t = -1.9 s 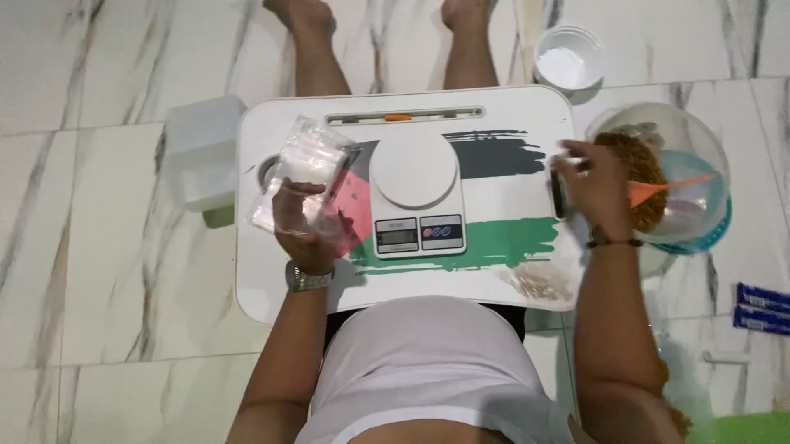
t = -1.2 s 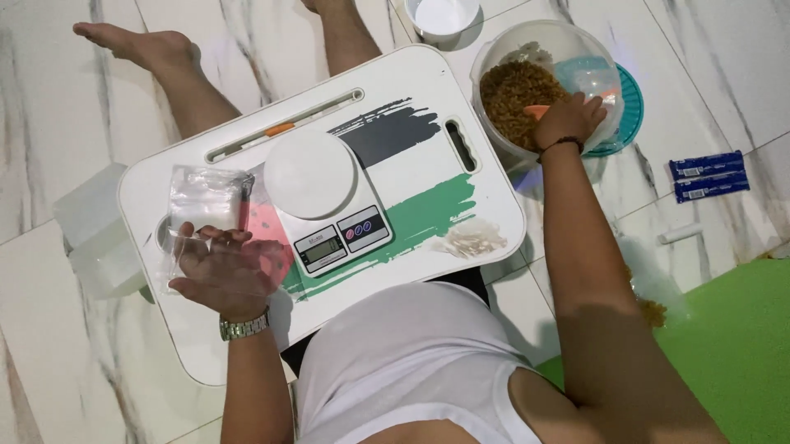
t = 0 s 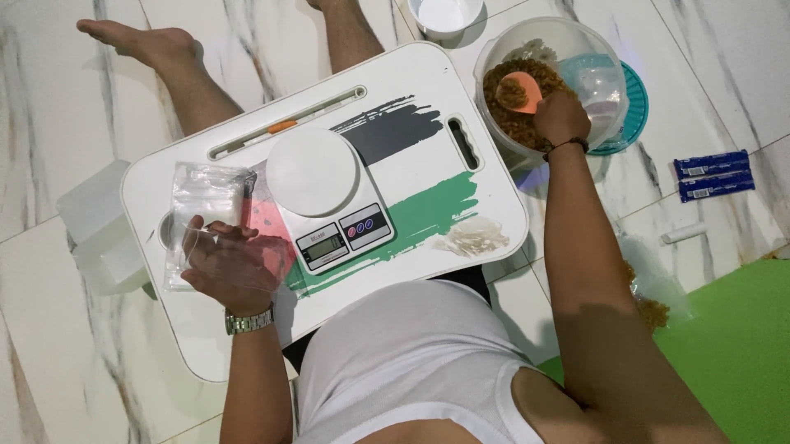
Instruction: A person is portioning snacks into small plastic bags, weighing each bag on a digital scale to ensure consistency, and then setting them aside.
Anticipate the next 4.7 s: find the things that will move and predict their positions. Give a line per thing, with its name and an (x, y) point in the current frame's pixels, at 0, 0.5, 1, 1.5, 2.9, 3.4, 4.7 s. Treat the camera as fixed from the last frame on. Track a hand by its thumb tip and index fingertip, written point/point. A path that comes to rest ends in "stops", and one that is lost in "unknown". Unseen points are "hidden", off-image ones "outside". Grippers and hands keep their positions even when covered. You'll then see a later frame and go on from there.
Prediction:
orange plastic scoop: (528, 99) (530, 96) (527, 68) (263, 191) (549, 82) (569, 145) (511, 169)
small clear plastic bag: (232, 260) (234, 259) (249, 260) (284, 265) (271, 267) (285, 264) (265, 219)
left hand: (184, 278)/(197, 221) (183, 273)/(198, 219) (180, 258)/(186, 204) (242, 242)/(274, 203) (208, 250)/(249, 196) (232, 240)/(252, 198) (282, 237)/(289, 229)
right hand: (547, 94)/(546, 120) (551, 96)/(548, 120) (550, 72)/(557, 78) (300, 169)/(306, 162) (565, 98)/(564, 78) (519, 93)/(521, 82) (290, 236)/(285, 227)

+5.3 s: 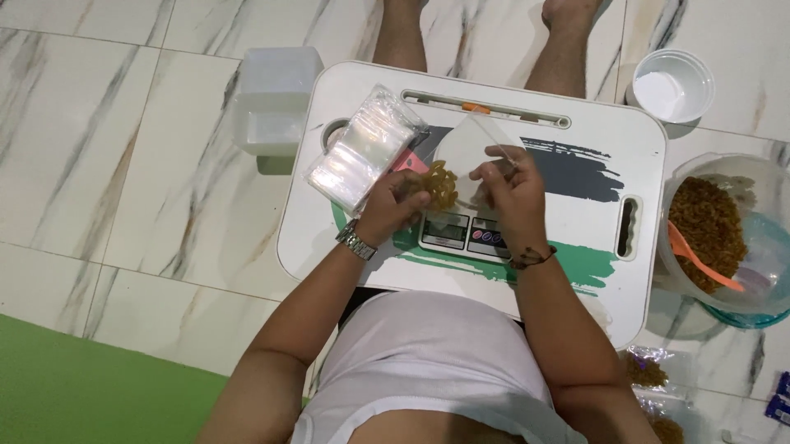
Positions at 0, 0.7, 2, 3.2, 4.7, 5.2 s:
small clear plastic bag: (459, 166) (443, 172) (437, 183) (494, 164) (501, 161) (470, 180)
left hand: (427, 196)/(424, 189) (433, 179)/(416, 160) (419, 179)/(416, 166) (394, 166)/(411, 171) (392, 167)/(411, 173) (402, 171)/(415, 170)
right hand: (488, 165)/(490, 154) (473, 175)/(474, 156) (456, 192)/(461, 157) (519, 157)/(557, 134) (532, 157)/(546, 148) (506, 159)/(515, 152)

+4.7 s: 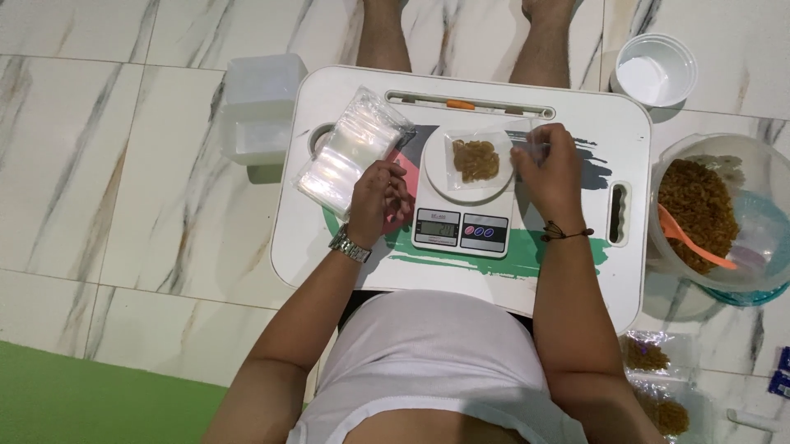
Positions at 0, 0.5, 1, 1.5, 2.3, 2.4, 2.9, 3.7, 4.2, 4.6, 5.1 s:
small clear plastic bag: (488, 157) (456, 176) (431, 193) (428, 185) (446, 193) (481, 192) outside (651, 344) (656, 360) stops
stack of clear plastic bags: (354, 150) (354, 150) (354, 150) (354, 150) (354, 150) (354, 150) (354, 150) (354, 150) (354, 150) (354, 138) (367, 138)
left hand: (380, 168)/(400, 173) (390, 171)/(404, 170) (419, 193)/(428, 180) (410, 184)/(417, 173) (409, 194)/(424, 174) (394, 187)/(415, 179) (379, 170)/(378, 180) (370, 177)/(382, 174) (368, 179)/(376, 179) (385, 154)/(346, 126) (393, 164)/(349, 130)
right hand: (519, 150)/(532, 141) (491, 154)/(500, 146) (469, 166)/(445, 168) (454, 186)/(447, 158) (456, 195)/(453, 167) (498, 190)/(495, 164) outside (669, 355)/(672, 340) (703, 345)/(725, 340) unknown

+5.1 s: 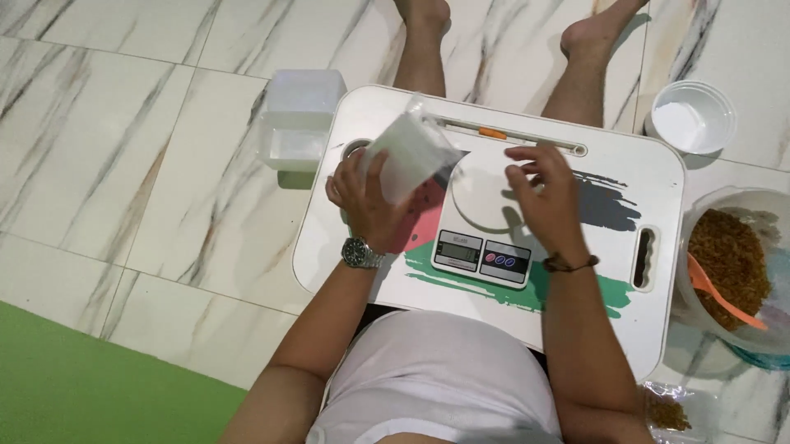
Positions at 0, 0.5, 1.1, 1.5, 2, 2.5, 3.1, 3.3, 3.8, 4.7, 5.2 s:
small clear plastic bag: hidden hidden hidden (472, 189) (513, 160) (531, 152) (430, 185) stops
stack of clear plastic bags: (401, 157) (442, 195) (441, 191) (435, 186) (429, 175) (381, 164) stops
left hand: (423, 183)/(386, 148) (451, 209)/(439, 195) (446, 205)/(441, 195) (450, 205)/(438, 192) (439, 196)/(426, 177) (418, 181)/(388, 161) (442, 224)/(427, 216) (439, 221)/(431, 213) (434, 219)/(435, 215) (438, 215)/(435, 219) (433, 208)/(422, 215)
right hand: (507, 166)/(506, 152) (474, 210)/(488, 191) (470, 204)/(490, 197) (490, 187)/(498, 181) (544, 166)/(543, 166) (544, 164)/(556, 153) (446, 228)/(429, 195) (443, 225)/(430, 192) (439, 224)/(433, 187) (447, 216)/(440, 199) (437, 213)/(438, 213)

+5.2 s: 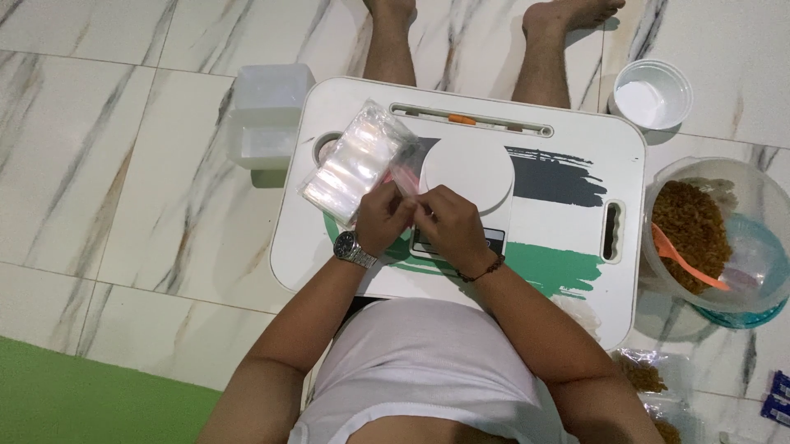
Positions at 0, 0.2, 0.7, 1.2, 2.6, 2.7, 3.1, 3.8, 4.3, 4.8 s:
small clear plastic bag: (406, 176) (405, 174) (405, 175) (405, 176) (411, 193) (411, 193) (420, 198) (435, 188) stops
left hand: (413, 198)/(403, 206) (409, 197)/(403, 209) (407, 199)/(400, 208) (405, 195)/(405, 206) (444, 216)/(410, 166) (443, 214)/(412, 167) (441, 212)/(428, 178) (411, 187)/(399, 154) (410, 182)/(402, 167) (397, 183)/(393, 166)
right hand: (417, 203)/(418, 203) (417, 199)/(418, 202) (414, 202)/(417, 203) (413, 207)/(415, 193) (429, 203)/(432, 197) (432, 199)/(431, 190) (427, 210)/(423, 200) (451, 196)/(454, 166) (449, 203)/(450, 171) (449, 203)/(450, 170)

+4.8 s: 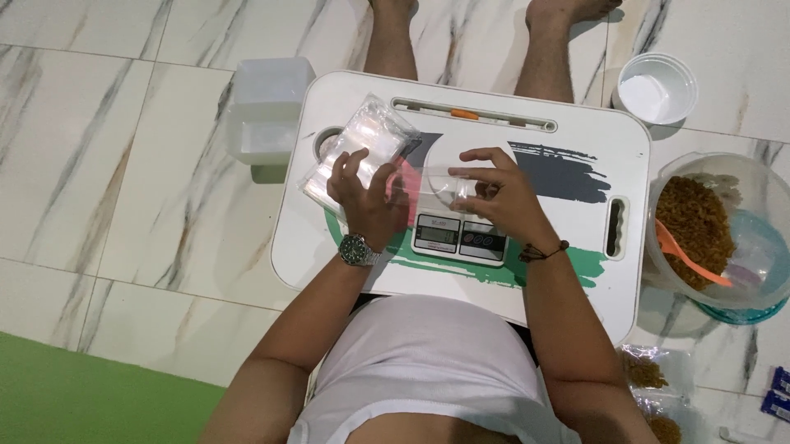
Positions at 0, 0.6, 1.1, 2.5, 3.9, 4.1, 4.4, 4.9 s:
orange plastic scoop: (685, 258) (685, 258) (685, 258) (678, 231) (706, 210) (725, 200) (585, 163) (433, 151)
small clear plastic bag: (432, 186) (422, 195) (426, 195) (390, 202) (382, 197) (383, 202) (394, 211) (394, 220)
left hand: (398, 181)/(394, 165) (437, 198)/(420, 176) (439, 199)/(428, 168) (396, 223)/(373, 165) (369, 215)/(347, 155) (371, 182)/(340, 143) (384, 185)/(389, 143) (373, 184)/(407, 152)
right hand: (451, 202)/(452, 169) (427, 201)/(427, 182) (428, 204)/(428, 174) (687, 237)/(683, 255) (723, 228)/(708, 245) (740, 227)/(736, 228) (611, 178)/(609, 177) (476, 148)/(475, 149)

